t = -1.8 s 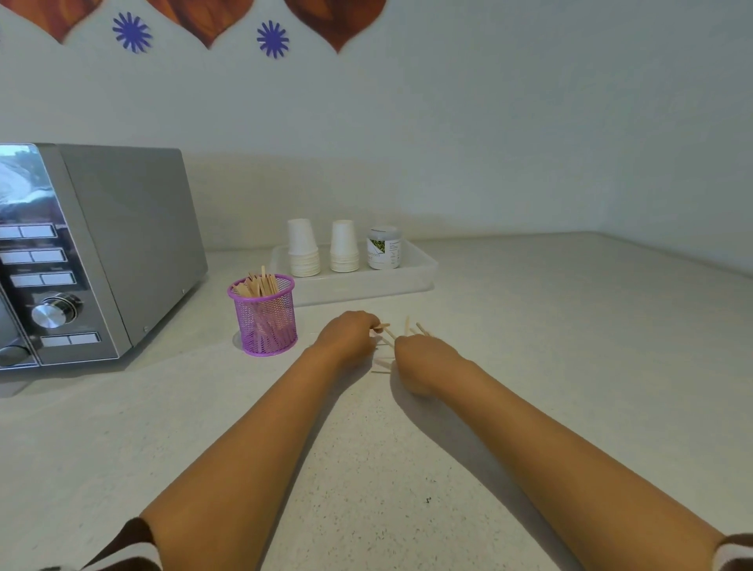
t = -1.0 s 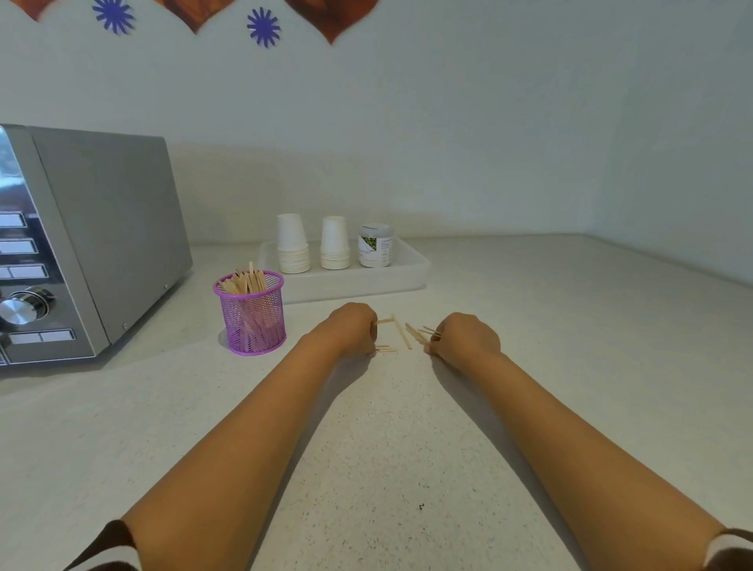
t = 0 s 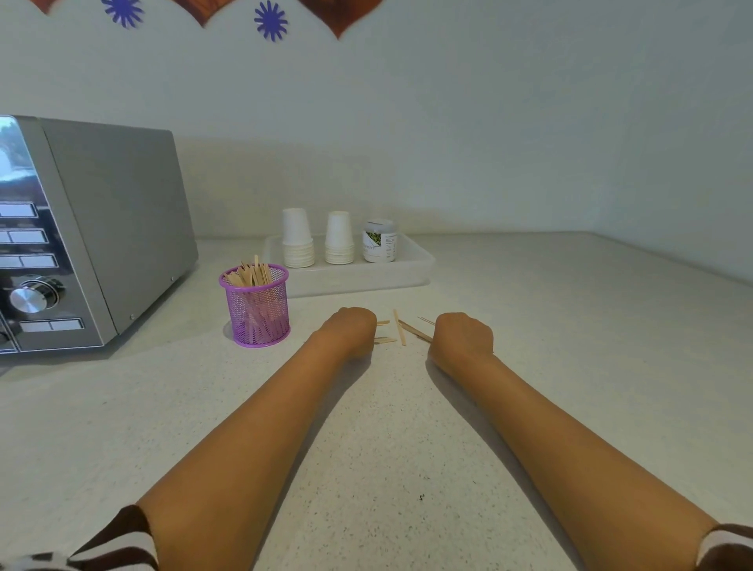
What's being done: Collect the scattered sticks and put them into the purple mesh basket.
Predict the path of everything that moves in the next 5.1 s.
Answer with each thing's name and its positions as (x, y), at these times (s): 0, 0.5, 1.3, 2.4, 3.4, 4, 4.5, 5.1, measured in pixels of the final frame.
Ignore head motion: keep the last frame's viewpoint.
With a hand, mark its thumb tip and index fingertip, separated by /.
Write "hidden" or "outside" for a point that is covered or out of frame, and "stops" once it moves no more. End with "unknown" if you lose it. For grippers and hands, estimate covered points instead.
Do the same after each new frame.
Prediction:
bunch of wooden sticks: (381, 339) (381, 341) (331, 270) (244, 256) hidden hidden hidden hidden
bunch of wooden sticks: (420, 334) (417, 332) (446, 293) (279, 234) hidden hidden hidden hidden
thin wooden stick: hidden hidden (361, 344) (361, 344) (361, 344) (374, 340) (376, 338) (367, 311)
thin wooden stick: hidden hidden (431, 346) (431, 346) (431, 346) (414, 340) (413, 330) (401, 311)
left hand: (362, 342)/(362, 343) (359, 343)/(360, 343) (323, 256)/(337, 246) (229, 224)/(235, 212) (342, 297)/(352, 295) (352, 333)/(350, 332) (347, 332)/(349, 331) (342, 315)/(349, 311)
right hand: (449, 343)/(443, 343) (447, 343)/(439, 343) (439, 290)/(431, 296) (273, 232)/(278, 240) (430, 302)/(435, 305) (424, 344)/(436, 341) (429, 330)/(428, 341) (420, 328)/(417, 332)

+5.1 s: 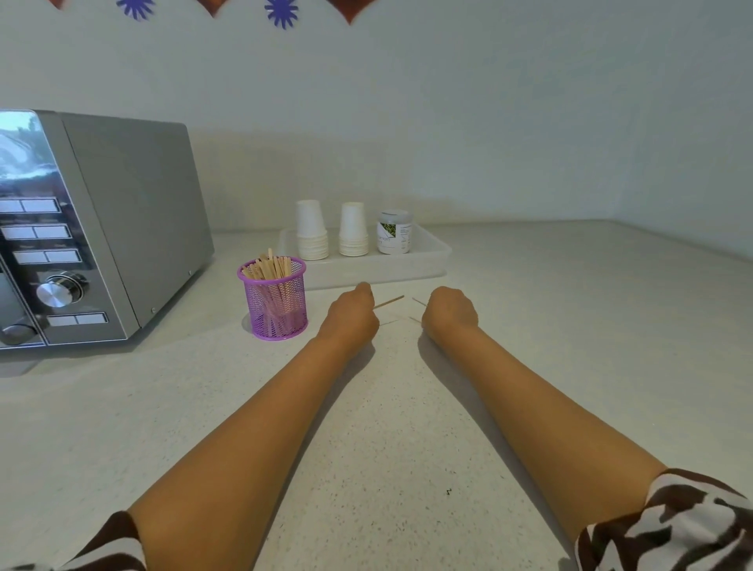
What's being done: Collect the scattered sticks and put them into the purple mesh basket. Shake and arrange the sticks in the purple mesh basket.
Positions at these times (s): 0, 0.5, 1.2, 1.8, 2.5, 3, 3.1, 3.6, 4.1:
purple mesh basket: (275, 299) (275, 299) (275, 299) (275, 299) (282, 297) (325, 277) (320, 280) (307, 294) (320, 282)
thin wooden stick: (385, 303) (370, 293) (278, 238) hidden hidden hidden hidden hidden hidden
thin wooden stick: (418, 320) (412, 312) (368, 258) hidden hidden hidden hidden hidden hidden
thin wooden stick: (421, 303) (429, 284) (371, 212) hidden hidden hidden hidden hidden hidden
left hand: (360, 307)/(367, 303) (357, 300)/(375, 302) (271, 210)/(273, 208) (271, 265)/(271, 262) (241, 241)/(267, 274) (248, 233)/(261, 255) (270, 234)/(274, 256) (328, 286)/(314, 269) (320, 263)/(295, 259)
right hand: (439, 320)/(437, 324) (430, 305)/(432, 308) (371, 228)/(358, 233) (294, 252)/(300, 250) (261, 320)/(296, 270) (297, 287)/(343, 252) (293, 287)/(340, 253) (287, 314)/(307, 272) (298, 284)/(335, 254)

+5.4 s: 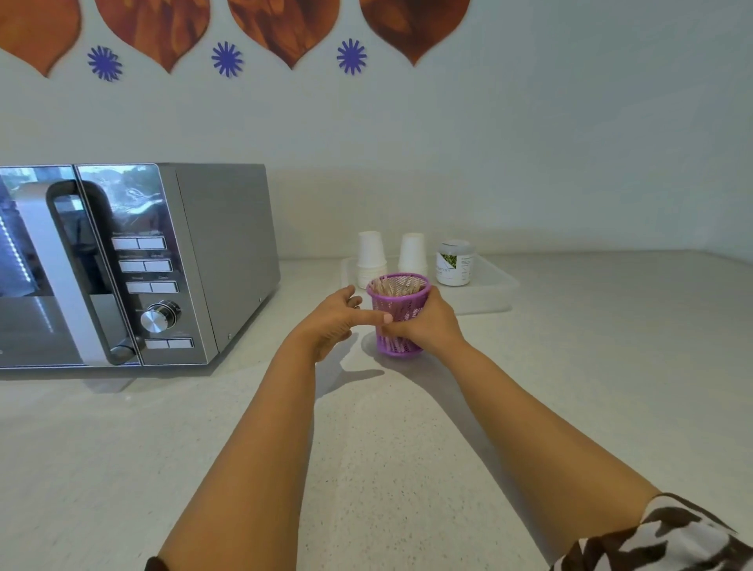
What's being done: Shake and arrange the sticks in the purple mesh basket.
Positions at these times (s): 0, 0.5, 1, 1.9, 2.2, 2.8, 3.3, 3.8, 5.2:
purple mesh basket: (399, 316) (392, 317) (383, 326) (391, 334) (397, 338) (396, 339) (387, 316) (397, 315) (372, 295)
left hand: (392, 313)/(359, 285) (393, 317)/(380, 305) (403, 317)/(391, 297) (407, 334)/(403, 300) (410, 343)/(410, 305) (409, 342)/(409, 305) (398, 299)/(394, 291) (392, 297)/(365, 289) (388, 300)/(346, 270)
right hand: (374, 324)/(410, 286) (370, 315)/(389, 309) (368, 352)/(372, 304) (385, 282)/(377, 270) (399, 279)/(396, 274) (415, 260)/(401, 262) (364, 327)/(387, 289) (373, 315)/(404, 284) (373, 325)/(378, 283)

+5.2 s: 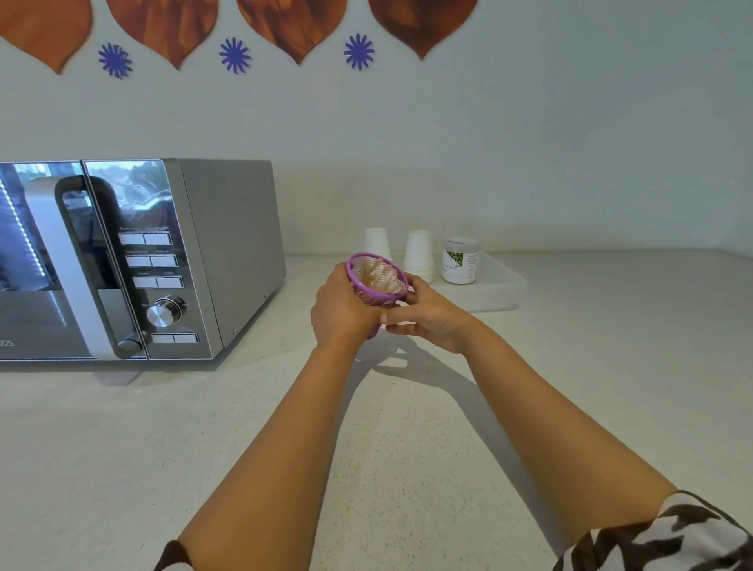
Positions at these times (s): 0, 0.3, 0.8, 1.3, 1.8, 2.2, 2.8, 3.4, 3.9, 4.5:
purple mesh basket: (376, 292) (403, 314) (398, 297) (413, 306) (416, 304) (406, 307) (395, 310) (404, 320) (411, 330) (408, 330)
left hand: (392, 297)/(351, 266) (408, 321)/(383, 282) (417, 330)/(409, 301) (367, 335)/(358, 300) (354, 316)/(349, 295) (366, 279)/(367, 301) (378, 277)/(386, 316) (389, 283)/(394, 322) (397, 289)/(404, 328) (393, 288)/(403, 330)
right hand: (377, 322)/(383, 280) (391, 293)/(389, 283) (373, 290)/(386, 279) (388, 305)/(417, 278) (390, 308)/(423, 274) (382, 317)/(408, 275) (433, 248)/(415, 246) (407, 266)/(405, 254) (411, 266)/(409, 270) (392, 281)/(393, 275)

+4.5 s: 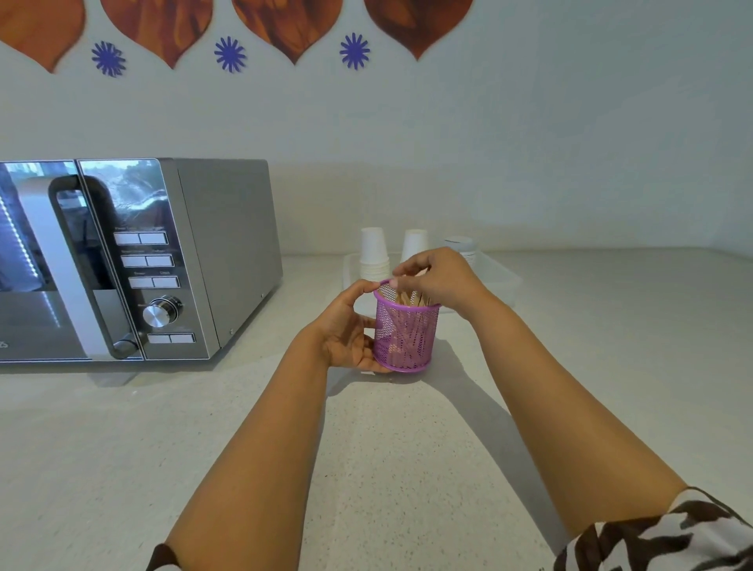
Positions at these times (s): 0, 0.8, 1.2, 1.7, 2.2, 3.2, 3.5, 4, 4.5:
right hand: (389, 280)/(390, 274) (388, 298)/(379, 293) (410, 305)/(395, 288) (412, 311)/(385, 294) (407, 320)/(400, 315) (400, 268)/(402, 266) (390, 290)/(393, 271) (392, 296)/(391, 273) (387, 295)/(386, 296)

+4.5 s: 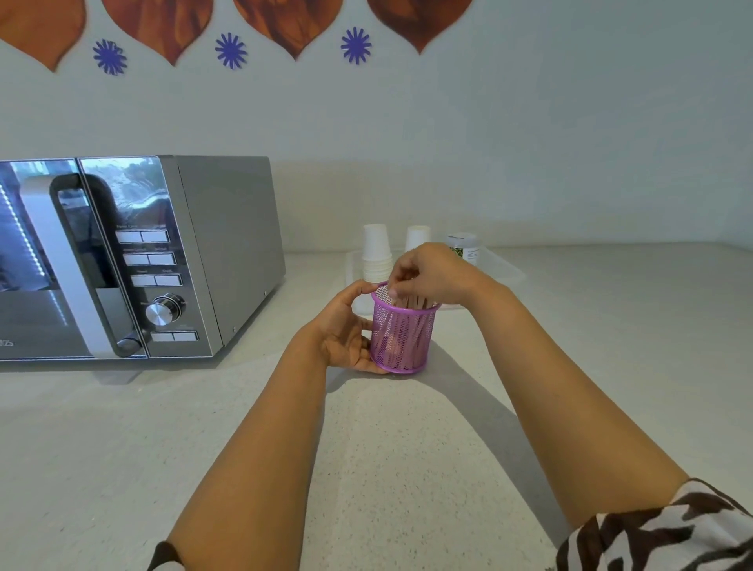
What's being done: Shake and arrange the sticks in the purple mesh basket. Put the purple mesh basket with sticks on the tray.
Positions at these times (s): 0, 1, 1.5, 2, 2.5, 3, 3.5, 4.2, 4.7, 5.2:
purple mesh basket: (402, 330) (399, 321) (399, 322) (379, 299) (400, 292) (419, 285) (420, 239) (396, 260) (392, 273) (388, 274)
left hand: (389, 290)/(397, 332) (382, 284)/(392, 327) (384, 285)/(393, 326) (365, 271)/(373, 308) (356, 261)/(367, 301) (353, 325)/(326, 310) (369, 333)/(339, 318) stops
right hand: (390, 292)/(389, 293) (406, 250)/(401, 244) (391, 261)/(387, 275) (412, 309)/(409, 279) (377, 301)/(422, 273) (391, 290)/(438, 269) (393, 241)/(438, 226) (375, 274)/(415, 250) (372, 278)/(412, 262) (368, 271)/(402, 263)

